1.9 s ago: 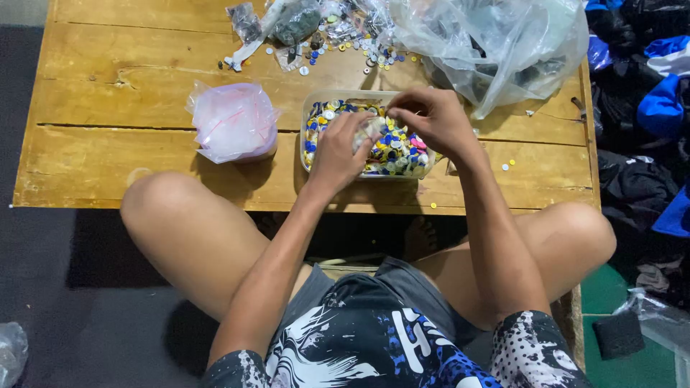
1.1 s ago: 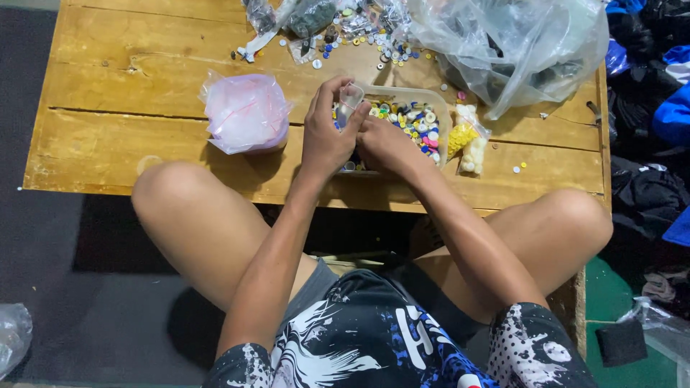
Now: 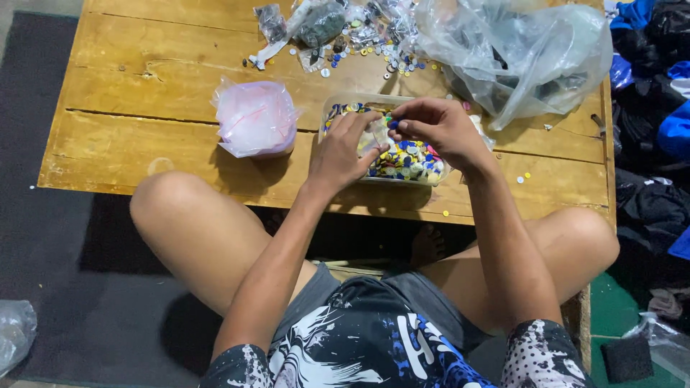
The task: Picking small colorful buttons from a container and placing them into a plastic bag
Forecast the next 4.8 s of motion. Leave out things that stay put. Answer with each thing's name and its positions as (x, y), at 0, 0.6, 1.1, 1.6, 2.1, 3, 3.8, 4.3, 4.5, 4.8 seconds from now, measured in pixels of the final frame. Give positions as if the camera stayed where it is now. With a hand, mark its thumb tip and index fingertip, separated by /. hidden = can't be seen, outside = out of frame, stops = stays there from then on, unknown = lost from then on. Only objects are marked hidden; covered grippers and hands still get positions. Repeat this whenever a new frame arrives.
small clear plastic bag: (373, 137) (377, 136) (382, 132) (389, 134) (386, 135) (392, 127) (373, 125) (372, 135) stops
left hand: (378, 153)/(380, 116) (383, 147)/(382, 118) (388, 140)/(389, 111) (395, 147)/(387, 123) (391, 152)/(388, 123) (371, 155)/(369, 119) (356, 131)/(357, 122) (363, 144)/(360, 125) (363, 142)/(361, 134) (363, 145)/(365, 139)
right hand: (397, 127)/(392, 111) (392, 129)/(383, 119) (399, 118)/(390, 105) (397, 118)/(393, 107) (401, 116)/(399, 107) (431, 125)/(415, 120) (402, 145)/(383, 137) (396, 146)/(379, 137) (388, 141)/(383, 147) (383, 141)/(382, 145)

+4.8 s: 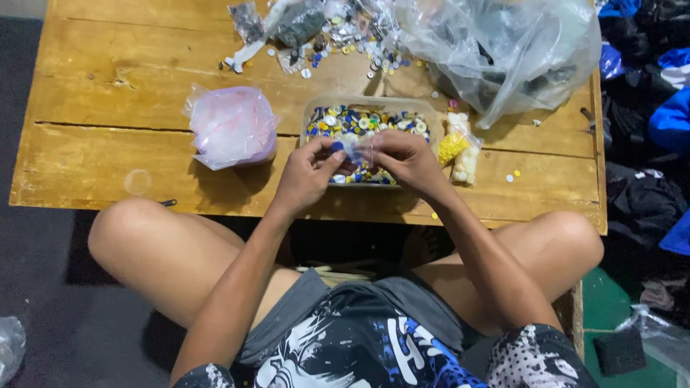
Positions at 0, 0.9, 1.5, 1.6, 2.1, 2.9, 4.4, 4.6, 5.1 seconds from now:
small clear plastic bag: (354, 149) (349, 152) (355, 156) (353, 154) (351, 149) (370, 139) (336, 151) (336, 151) (347, 156)
left hand: (344, 153)/(345, 147) (342, 150)/(340, 150) (351, 162)/(346, 153) (352, 161)/(346, 152) (342, 151)/(338, 140) (349, 155)/(336, 124) (356, 163)/(345, 135) (358, 166)/(342, 135) (358, 173)/(349, 143)
right hand: (363, 150)/(362, 155) (362, 155)/(348, 146) (363, 158)/(362, 152) (364, 158)/(363, 150) (367, 152)/(365, 147) (384, 148)/(384, 141) (389, 147)/(389, 141) (393, 144)/(390, 136) (369, 150)/(363, 144)

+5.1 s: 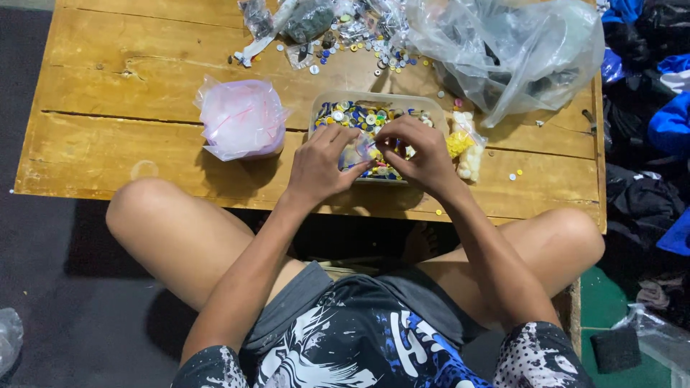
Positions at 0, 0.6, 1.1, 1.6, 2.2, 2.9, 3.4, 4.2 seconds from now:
small clear plastic bag: (357, 150) (352, 147) (351, 147) (358, 152) (354, 149) (363, 154) (371, 153) (335, 118)
left hand: (368, 167)/(360, 137) (366, 154)/(360, 132) (366, 155)/(361, 130) (371, 164)/(369, 133) (368, 161)/(361, 128) (377, 165)/(370, 131) (382, 169)/(379, 132) (361, 121)/(343, 94)
right hand: (380, 144)/(374, 137) (407, 133)/(397, 124) (403, 141)/(399, 133) (385, 146)/(379, 139) (414, 158)/(411, 153) (402, 141)/(397, 128) (394, 150)/(391, 130) (368, 137)/(361, 124)

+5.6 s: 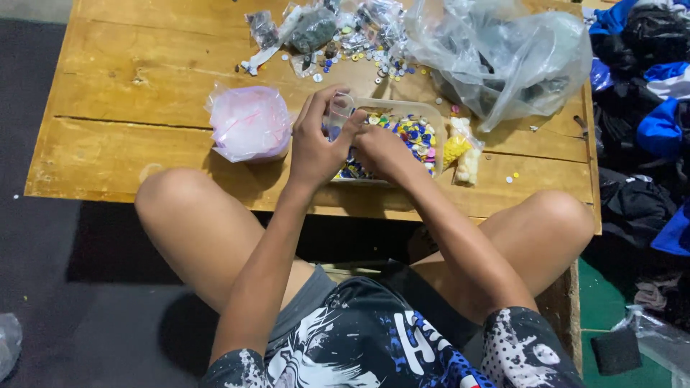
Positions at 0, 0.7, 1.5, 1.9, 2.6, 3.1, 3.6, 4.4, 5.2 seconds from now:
small clear plastic bag: (339, 114) (352, 116) (369, 124) (375, 135) (373, 138) (375, 129) (369, 121) (337, 110) (336, 113)
blue button: hidden hidden hidden (391, 136) (392, 121) hidden hidden hidden hidden
left hand: (364, 110)/(345, 88) (381, 118)/(359, 90) (384, 135)/(370, 105) (387, 147)/(383, 120) (386, 151)/(378, 123) (392, 132)/(382, 116) (378, 127)/(381, 111) (354, 105)/(338, 93) (354, 105)/(340, 96)
right hand: (356, 158)/(352, 148) (385, 116)/(383, 118) (397, 131)/(391, 123) (393, 139)/(389, 126) (392, 120)/(388, 103) (381, 110)/(376, 92) (388, 101)/(379, 85) (346, 159)/(343, 152) (340, 161)/(348, 156)

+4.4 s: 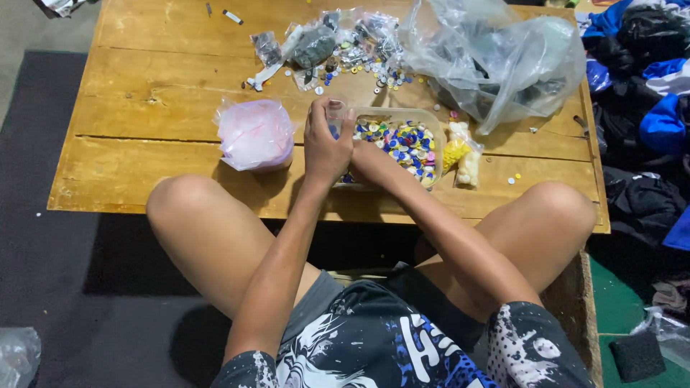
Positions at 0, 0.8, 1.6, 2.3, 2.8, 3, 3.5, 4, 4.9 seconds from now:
small clear plastic bag: (335, 117) (335, 120) (348, 123) (372, 143) (358, 132) (348, 127) (339, 121) (305, 99) (298, 114)
left hand: (351, 112)/(336, 101) (351, 111)/(338, 105) (364, 119)/(353, 111) (379, 154)/(380, 132) (373, 134)/(373, 119) (364, 124)/(360, 113) (353, 113)/(348, 106) (313, 94)/(313, 91) (296, 110)/(301, 103)
right hand: (348, 166)/(346, 160) (343, 168)/(350, 163) (385, 141)/(379, 134) (387, 133)/(371, 117) (396, 137)/(394, 123) (371, 158)/(371, 135) (392, 144)/(393, 141) (351, 136)/(339, 113) (370, 152)/(364, 139)

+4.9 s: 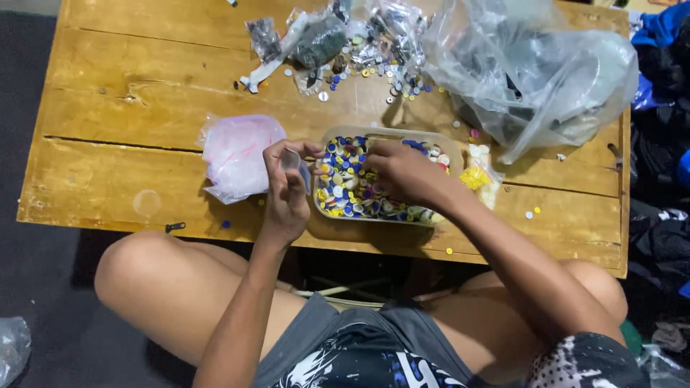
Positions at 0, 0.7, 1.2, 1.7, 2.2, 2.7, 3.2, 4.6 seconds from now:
small clear plastic bag: (295, 168) (295, 174) (332, 178) (360, 188) (368, 188) (371, 186) (361, 188) (330, 180)
left hand: (293, 173)/(300, 147) (292, 171)/(307, 154) (345, 172)/(345, 160) (381, 193)/(367, 175) (386, 197)/(373, 175) (385, 199)/(373, 174) (385, 192)/(375, 175) (352, 184)/(330, 165)
right hand: (377, 185)/(372, 171) (356, 176)/(351, 169) (390, 190)/(376, 169) (391, 184)/(387, 172) (389, 185)/(379, 173) (397, 188)/(379, 174) (399, 180)/(394, 170) (338, 177)/(334, 157)

